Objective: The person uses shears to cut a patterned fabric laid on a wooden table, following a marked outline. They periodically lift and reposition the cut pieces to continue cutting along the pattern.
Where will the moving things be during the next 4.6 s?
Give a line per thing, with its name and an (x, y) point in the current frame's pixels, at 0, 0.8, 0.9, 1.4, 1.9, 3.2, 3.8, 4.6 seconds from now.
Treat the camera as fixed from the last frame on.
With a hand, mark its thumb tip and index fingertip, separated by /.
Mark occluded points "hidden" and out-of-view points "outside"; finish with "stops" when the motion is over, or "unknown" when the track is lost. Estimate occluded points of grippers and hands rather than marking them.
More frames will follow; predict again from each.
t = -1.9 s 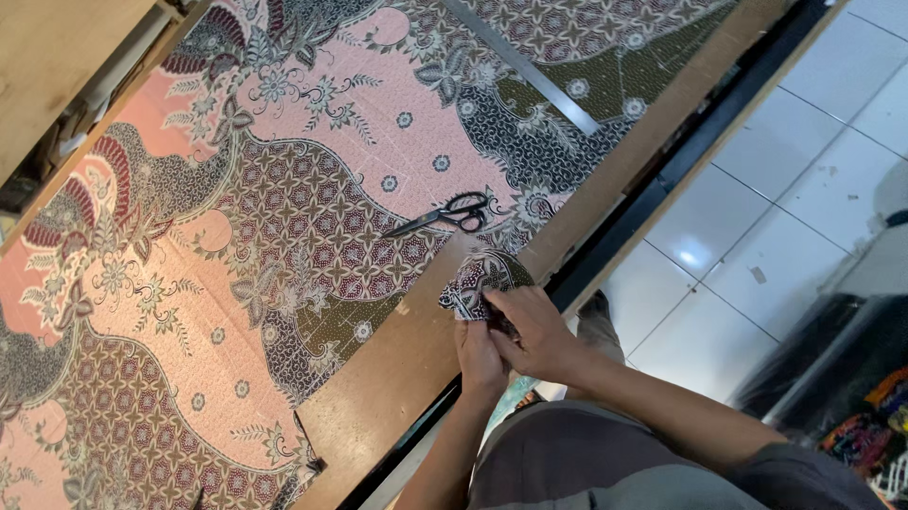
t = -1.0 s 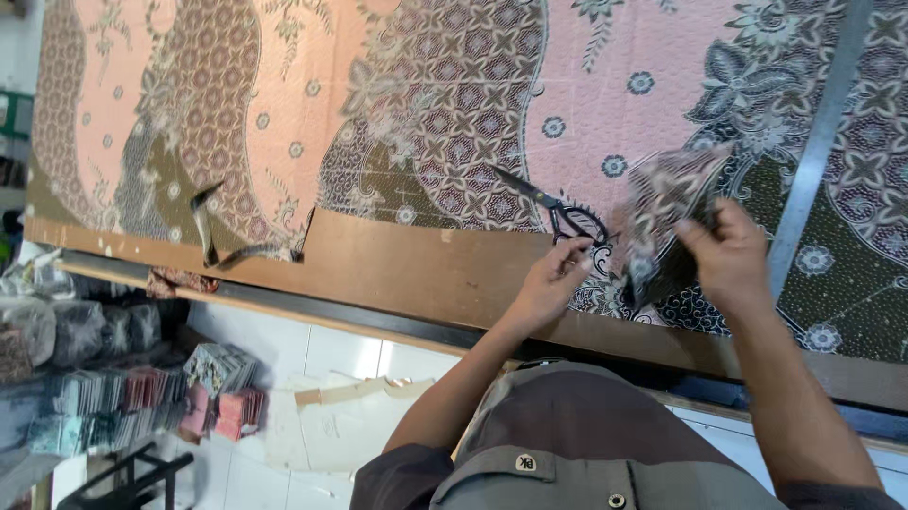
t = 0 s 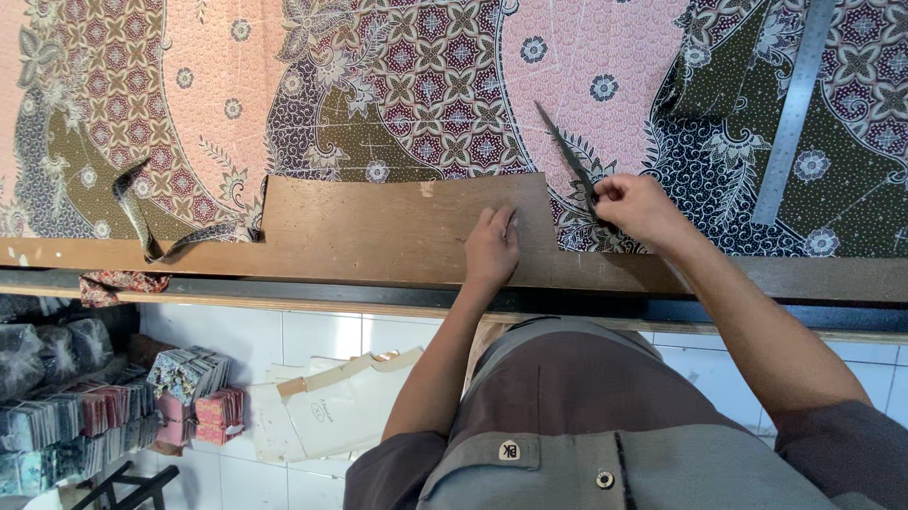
black-handled tailor's shears: (582, 176) (536, 252) (530, 247) (514, 239) (509, 228) (528, 222) (545, 218) (549, 216)
left hand: (513, 223)/(513, 208) (515, 197)/(517, 173) (513, 195)/(516, 171) (513, 189)/(519, 164) (512, 194)/(524, 170) (512, 197)/(530, 173) (518, 200)/(537, 176) (510, 178)/(511, 160)
right hand: (596, 210)/(590, 197) (546, 277)/(536, 288) (535, 270)/(525, 281) (506, 259)/(497, 271) (501, 244)/(493, 258) (522, 246)/(520, 261) (537, 242)/(533, 257) (589, 224)/(582, 249)

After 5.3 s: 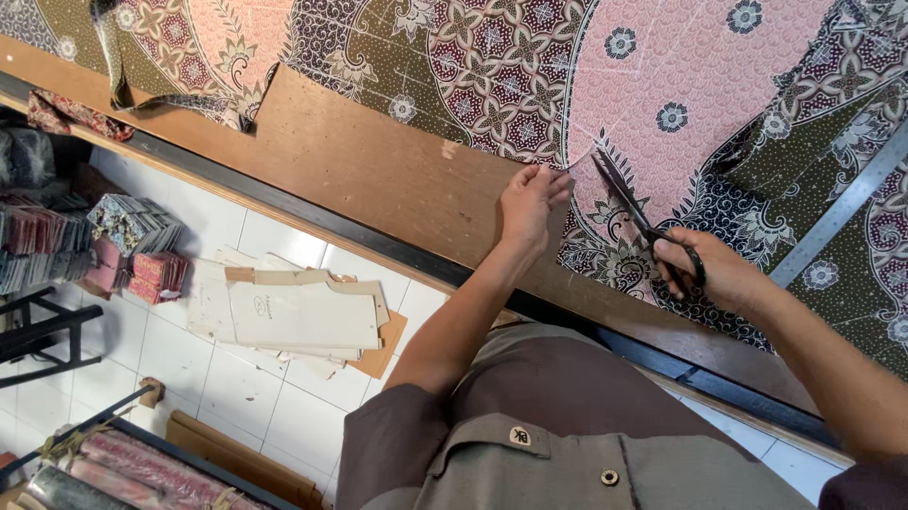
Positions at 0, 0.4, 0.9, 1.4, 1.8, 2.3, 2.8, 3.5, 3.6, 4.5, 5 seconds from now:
black-handled tailor's shears: (638, 220) (671, 208) (685, 178) (685, 176) (687, 190) (668, 203) (626, 194) (585, 173) (577, 167) (545, 157) (508, 140)
thin batik offcut strip: hidden hidden hidden hidden hidden hidden hidden hidden hidden (578, 189) (549, 179)
left hand: (543, 166)/(546, 166) (579, 172)/(580, 179) (594, 176)/(596, 183) (600, 181)/(602, 188) (603, 184)/(606, 188) (600, 188)/(602, 197) (597, 192)/(602, 199) (600, 197)/(609, 203) (603, 200)/(613, 204) (614, 206)/(622, 212) (614, 206)/(622, 215)
right hand: (654, 244)/(661, 264) (684, 232)/(689, 235) (704, 204)/(731, 193) (710, 205)/(732, 186) (713, 216)/(736, 209) (675, 228)/(698, 230) (642, 224)/(664, 223) (600, 193)/(619, 199) (589, 188)/(610, 194) (557, 173)/(583, 181) (514, 154)/(541, 157)

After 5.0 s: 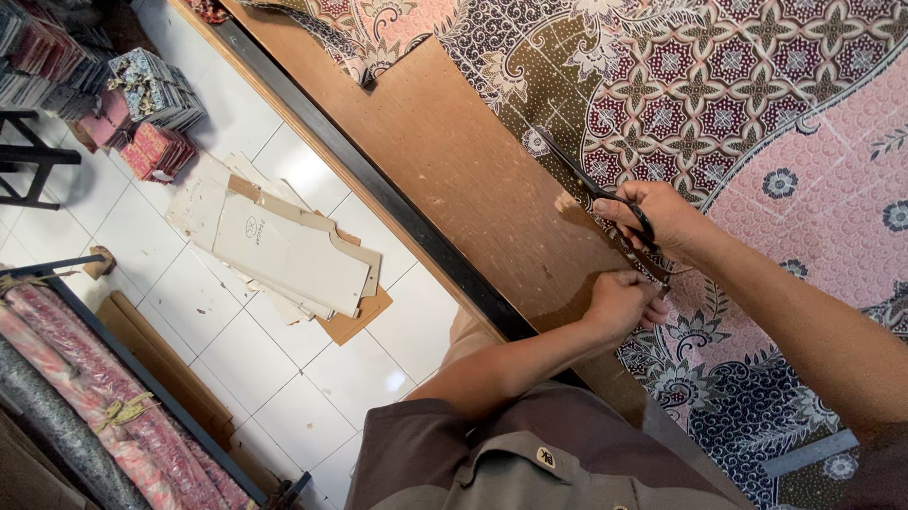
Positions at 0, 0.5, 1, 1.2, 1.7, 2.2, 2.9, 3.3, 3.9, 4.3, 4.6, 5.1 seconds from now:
black-handled tailor's shears: (593, 190) (565, 172) (537, 152) (521, 136) (488, 109) (483, 102) (490, 119) (485, 121) (463, 120) (444, 127) (434, 125) (411, 123)
thin batik offcut strip: (621, 244) (608, 244) (585, 231) (569, 219) (543, 194) (546, 199) (332, 109) (280, 81) (280, 81) (303, 94) (315, 104) (343, 141)
left hand: (656, 284)/(660, 296) (653, 297)/(656, 310) (651, 304)/(652, 316) (650, 306)/(649, 317) (647, 304)/(649, 313) (644, 315)/(645, 322) (309, 182)/(308, 156) (419, 98)/(402, 80) (404, 99)/(409, 89) (405, 102)/(407, 81) (403, 100)/(402, 83) (399, 110)/(396, 104)
right hand: (595, 206)/(616, 218) (562, 188)/(584, 202) (538, 164)/(563, 177) (515, 146)/(541, 161) (489, 120)/(514, 135) (482, 118)/(507, 129) (490, 133)/(510, 145) (482, 141)/(505, 148) (458, 141)/(478, 151) (435, 146)/(453, 163) (422, 144)/(437, 165) (396, 138)/(404, 161)

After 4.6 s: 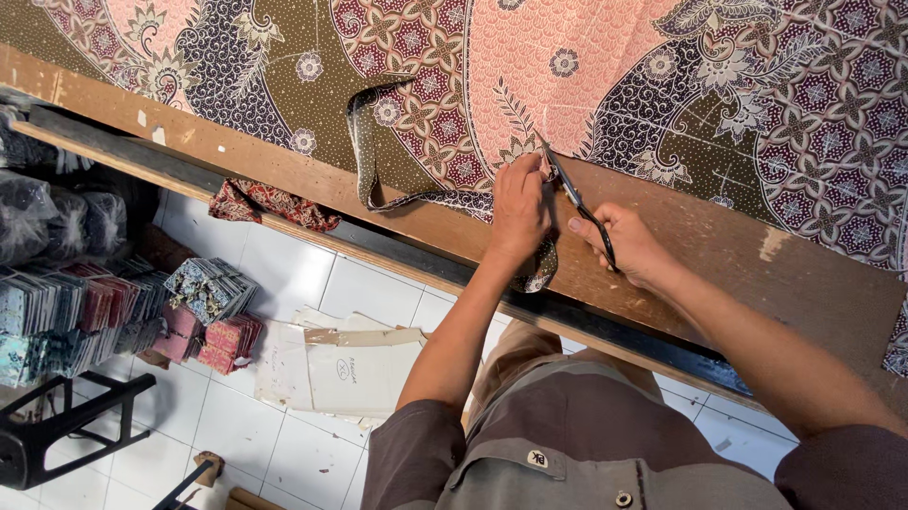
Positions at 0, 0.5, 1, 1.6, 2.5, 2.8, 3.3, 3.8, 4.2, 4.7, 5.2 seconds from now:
black-handled tailor's shears: (575, 198) (555, 206) (546, 194) (546, 224) (863, 279) outside outside outside outside outside outside
thin batik offcut strip: (543, 255) (545, 269) (530, 271) (493, 234) (417, 160) stops
left hand: (542, 188)/(540, 173) (535, 197)/(531, 192) (526, 191)/(528, 186) (469, 156)/(468, 160) (849, 209)/(872, 184) (845, 184)/(864, 170) (896, 175)/(903, 164) (902, 187)/outside outside outside outside
right hand: (573, 223)/(589, 235) (548, 228)/(557, 245) (532, 212)/(537, 235) (540, 248)/(543, 266) (867, 311)/(851, 328) outside outside outside outside outside outside

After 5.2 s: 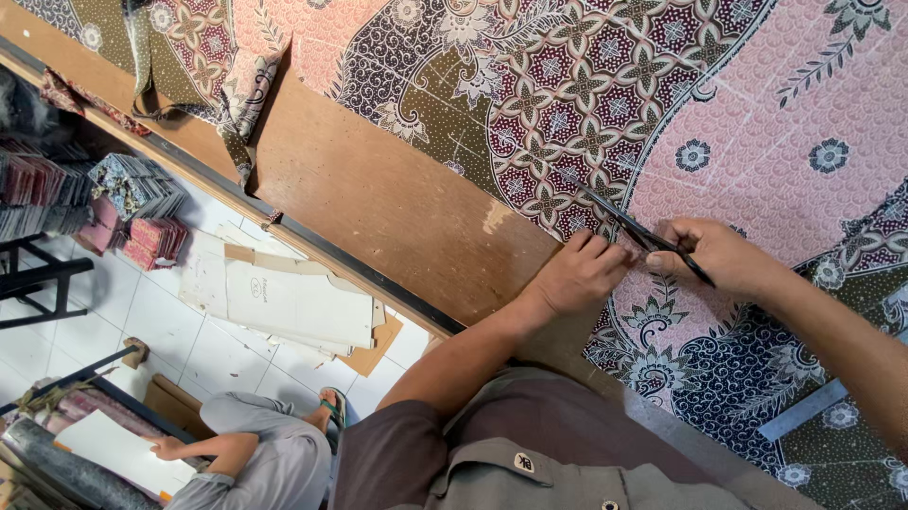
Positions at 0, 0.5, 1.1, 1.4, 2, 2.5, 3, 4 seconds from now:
black-handled tailor's shears: (638, 231) (577, 190) (474, 130) (426, 101) (349, 49) (304, 28) (273, 37) (370, 105)
curved batik band with pink ends: hidden hidden (439, 139) (423, 130) (421, 122) (416, 117) (435, 136) (449, 176)
left hand: (617, 274)/(621, 260) (611, 267)/(610, 258) (603, 259)/(599, 252) (597, 247)/(593, 246) (591, 244)/(588, 246) (590, 244)/(585, 246) (606, 273)/(613, 263) (588, 322)/(604, 303)
right hand: (648, 262)/(670, 264) (604, 219)/(623, 222) (526, 163)/(548, 164) (492, 136)/(516, 145) (428, 95)/(457, 100) (386, 68)/(418, 73) (362, 79)/(394, 76) (438, 135)/(466, 131)

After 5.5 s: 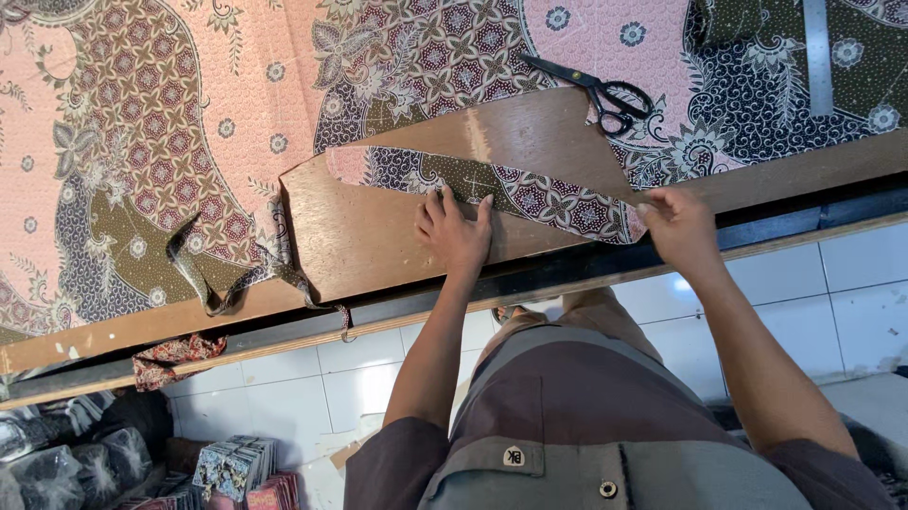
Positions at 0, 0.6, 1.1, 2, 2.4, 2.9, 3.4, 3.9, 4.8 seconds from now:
olive and navy batik fabric piece: (726, 23) (726, 23) outside (700, 17) (658, 50) (634, 47) (605, 137) (599, 206) (599, 183)
curved batik band with pink ends: (482, 184) (515, 132) (808, 5) (671, 51) stops
left hand: (489, 200)/(445, 189) (463, 195)/(428, 190) (584, 152)/(568, 127) (657, 103)/(641, 87) (631, 92)/(608, 80) (620, 71)/(629, 62) (548, 124)/(542, 103) (466, 216)/(451, 206) (454, 211)/(444, 198)
right hand: (641, 208)/(647, 194) (550, 200)/(555, 194) (708, 77)/(685, 45) (705, 12)/(693, 7) outside (657, 36)/outside (628, 193)/(615, 188) (695, 202)/(692, 201) (737, 159)/(743, 160)

